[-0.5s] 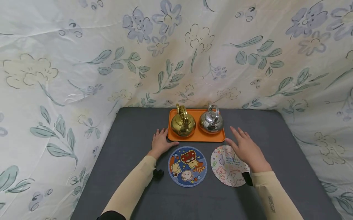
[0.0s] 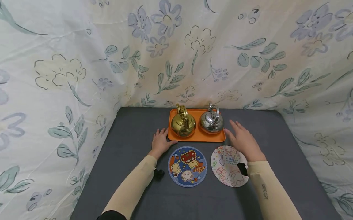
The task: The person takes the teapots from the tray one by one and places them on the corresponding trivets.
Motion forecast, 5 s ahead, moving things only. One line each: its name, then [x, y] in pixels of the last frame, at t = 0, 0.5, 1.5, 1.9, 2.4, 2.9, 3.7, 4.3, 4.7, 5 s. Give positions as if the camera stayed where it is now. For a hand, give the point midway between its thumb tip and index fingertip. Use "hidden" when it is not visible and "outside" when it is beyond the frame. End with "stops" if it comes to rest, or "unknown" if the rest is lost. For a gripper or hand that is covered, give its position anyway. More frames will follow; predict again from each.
silver teapot: [212, 121] [212, 121] [210, 123] [210, 123] [210, 123] [211, 122] [218, 127] [222, 135] [225, 144] [229, 149]
right hand: [229, 125] [225, 118] [219, 111] [217, 116] [217, 115] [220, 114] [227, 116] [233, 123] [236, 132] [241, 137]

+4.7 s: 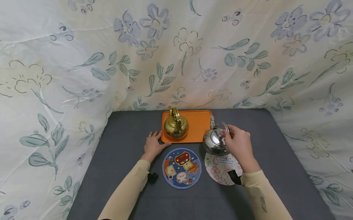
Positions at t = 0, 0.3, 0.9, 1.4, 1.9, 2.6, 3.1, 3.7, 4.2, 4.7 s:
silver teapot: [217, 141] [220, 146] [225, 153] [225, 159] [225, 161] stops
right hand: [226, 129] [230, 134] [236, 142] [236, 147] [235, 151] [239, 150] [243, 129] [226, 132] [219, 134] [220, 136]

